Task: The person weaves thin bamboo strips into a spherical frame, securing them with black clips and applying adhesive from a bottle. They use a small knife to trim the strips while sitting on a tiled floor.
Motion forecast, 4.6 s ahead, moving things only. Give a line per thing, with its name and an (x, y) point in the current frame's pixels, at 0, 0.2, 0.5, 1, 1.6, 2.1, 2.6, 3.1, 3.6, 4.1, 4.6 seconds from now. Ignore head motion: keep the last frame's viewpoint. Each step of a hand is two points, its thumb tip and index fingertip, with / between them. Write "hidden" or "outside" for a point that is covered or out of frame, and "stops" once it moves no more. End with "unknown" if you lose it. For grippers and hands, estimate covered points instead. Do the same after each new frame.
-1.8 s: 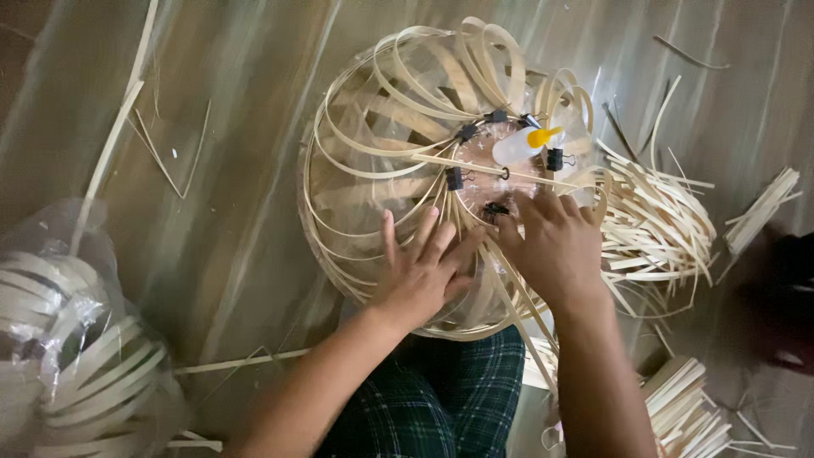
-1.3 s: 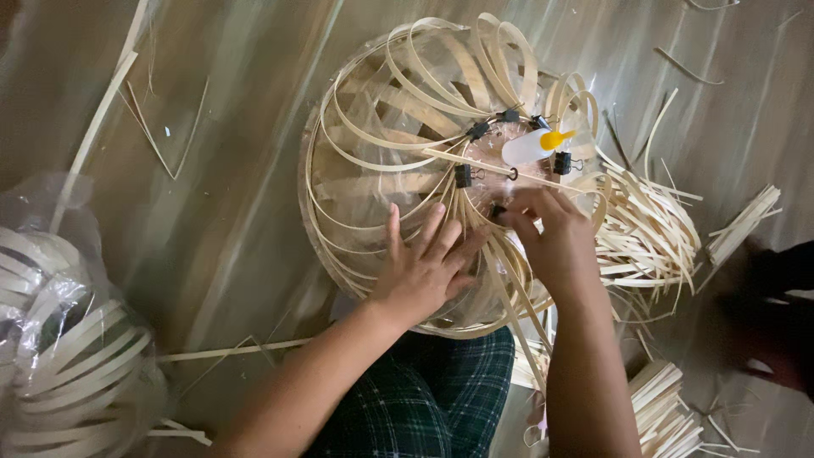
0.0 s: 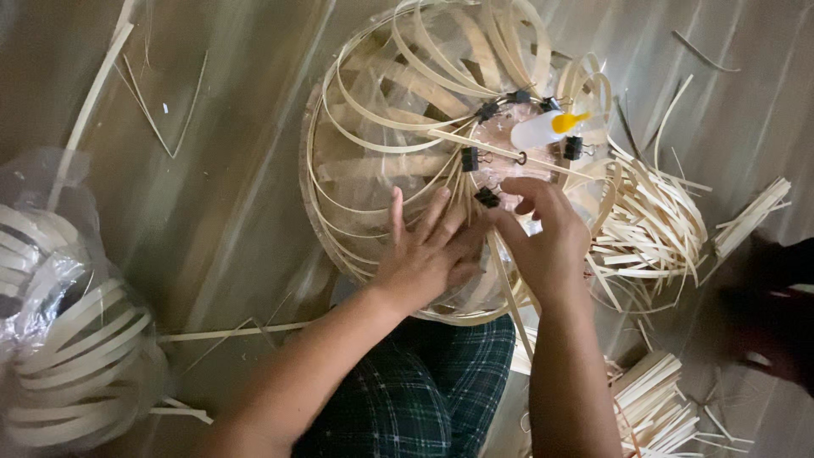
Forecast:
round woven bamboo frame: (455, 159) (473, 168) (528, 188) (556, 204) (527, 187) (535, 179) stops
wooden-handled knife: hidden hidden hidden hidden hidden hidden (607, 447) (511, 353) (498, 330) (466, 320) (474, 320)
left hand: (479, 267)/(491, 218) (477, 268)/(492, 221) (483, 275)/(499, 226) (482, 279)/(497, 229) (332, 258)/(312, 228) (327, 260)/(315, 237) (337, 264)/(341, 248) (326, 272)/(331, 257) (357, 278)/(360, 256) (504, 324)/(510, 312) (508, 317)/(519, 306)
right hand: (494, 212)/(511, 186) (499, 270)/(512, 248) (429, 379)/(434, 354) (428, 364)/(434, 345) (468, 321)/(470, 301) (469, 384)/(467, 380) (563, 401)/(563, 400) (480, 336)/(497, 325) (471, 318)/(484, 308) (548, 305)/(583, 294) (456, 315)/(450, 305)

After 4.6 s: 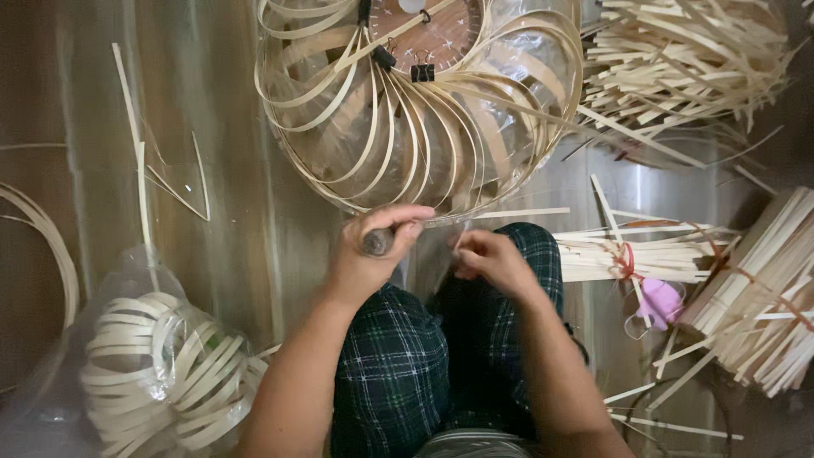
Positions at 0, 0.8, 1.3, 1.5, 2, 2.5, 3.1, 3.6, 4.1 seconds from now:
round woven bamboo frame: (420, 66) (420, 66) (420, 66) (420, 66) (420, 66) (420, 66) (420, 66) (350, 76) (336, 121)
wooden-handled knife: (378, 240) (414, 272) (397, 273) (392, 267) (388, 248) (390, 248) (519, 239) (488, 143) (395, 287)
left hand: (417, 224)/(426, 209) (453, 278)/(464, 255) (453, 275)/(458, 262) (444, 267)/(448, 257) (438, 238)/(442, 228) (442, 240)/(445, 229) (454, 278)/(459, 214) (292, 219)/(275, 197) (236, 164)/(215, 146)
right hand: (460, 249)/(454, 243) (445, 226)/(449, 217) (594, 192)/(614, 168) (554, 227)/(559, 215) (468, 242)/(475, 240) (456, 224)/(461, 222) (486, 246)/(484, 231) (474, 174)/(475, 161) (426, 319)/(415, 287)

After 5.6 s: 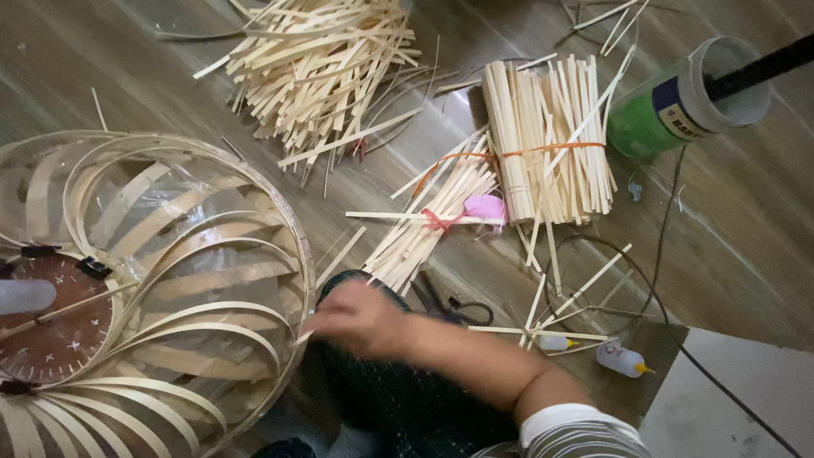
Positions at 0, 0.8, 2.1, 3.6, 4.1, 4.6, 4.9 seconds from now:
round woven bamboo frame: (108, 305) (72, 299) (107, 293) (165, 265) stops
thin bamboo strip: (307, 336) (247, 390) (275, 320) (248, 317) (249, 320) (264, 302) (188, 312)
left hand: (130, 437)/(112, 424) (223, 395)/(231, 381) (145, 354)/(39, 367) (187, 346)/(117, 344) (176, 350)/(95, 345) (157, 354)/(93, 338) (166, 348)/(118, 333)
right hand: (326, 333)/(307, 329) (247, 407)/(234, 390) (227, 314)/(200, 310) (229, 323)/(174, 319) (234, 324)/(183, 323) (255, 317)/(228, 295) (172, 319)/(128, 314)

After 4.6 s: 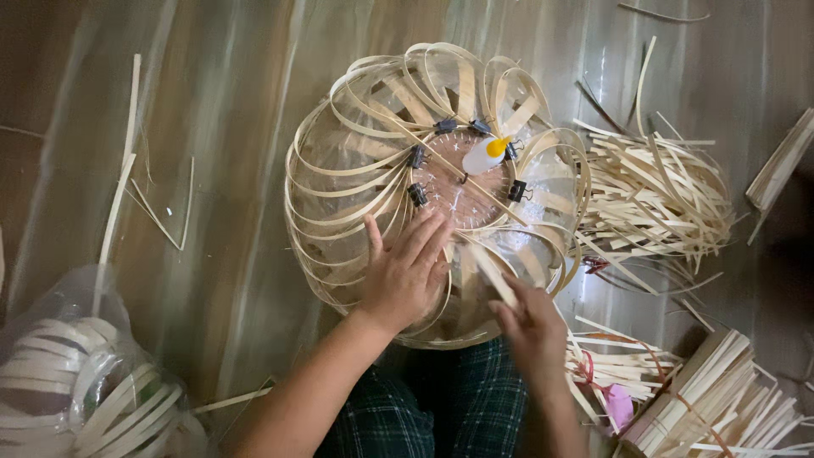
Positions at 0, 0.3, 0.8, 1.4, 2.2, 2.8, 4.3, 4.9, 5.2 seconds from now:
thin bamboo strip: (521, 309) (505, 270) (503, 269) (572, 315) (526, 309) (525, 309) (539, 319) (533, 296) (532, 290)
left hand: (448, 262)/(448, 218) (446, 261)/(445, 225) (446, 263)/(446, 229) (446, 258)/(451, 221) (452, 265)/(455, 225) (454, 273)/(461, 234) stops
right hand: (498, 306)/(505, 278) (482, 257)/(478, 230) (477, 248)/(469, 234) (512, 293)/(507, 279) (480, 291)/(486, 262) (490, 291)/(485, 262) (489, 290)/(501, 265) (508, 280)/(514, 259) (508, 271)/(510, 258)

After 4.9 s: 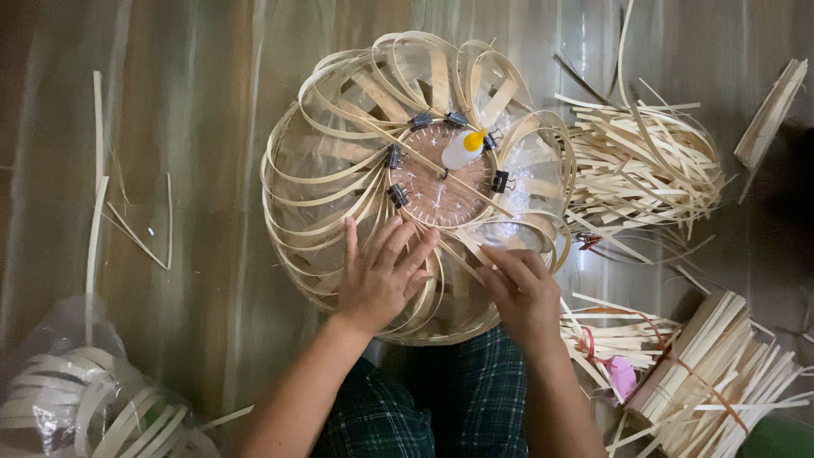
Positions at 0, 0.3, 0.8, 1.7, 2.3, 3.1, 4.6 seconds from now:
glue bottle with yellow nozzle: (463, 149) (463, 149) (463, 149) (463, 149) (463, 149) (463, 149) (454, 272)
thin bamboo strip: (511, 282) (510, 277) (504, 267) (489, 265) (489, 269) hidden hidden
right hand: (486, 269)/(490, 248) (486, 260)/(486, 246) (471, 261)/(466, 245) (457, 244)/(451, 238) (458, 254)/(450, 244) (450, 189)/(485, 144) (442, 284)/(462, 254)

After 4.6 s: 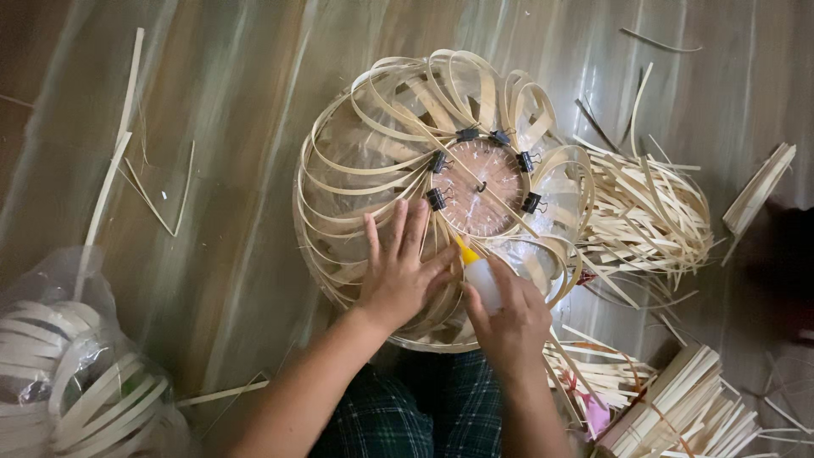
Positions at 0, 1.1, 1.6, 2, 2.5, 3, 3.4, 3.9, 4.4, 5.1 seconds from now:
black binder clip: (532, 202) (532, 202) (532, 202) (532, 202) (532, 202) (527, 199) (466, 224) (453, 220) stops
glue bottle with yellow nozzle: (481, 276) (493, 280) (527, 251) (507, 159) (489, 158) stops
right hand: (467, 286)/(493, 260) (479, 284)/(503, 260) (515, 267)/(522, 243) (489, 170)/(517, 149) (514, 202)/(547, 189) (533, 199)/(535, 207) (468, 231)/(475, 210) (458, 226)/(460, 209) (457, 222)/(457, 205) (492, 340)/(516, 313)

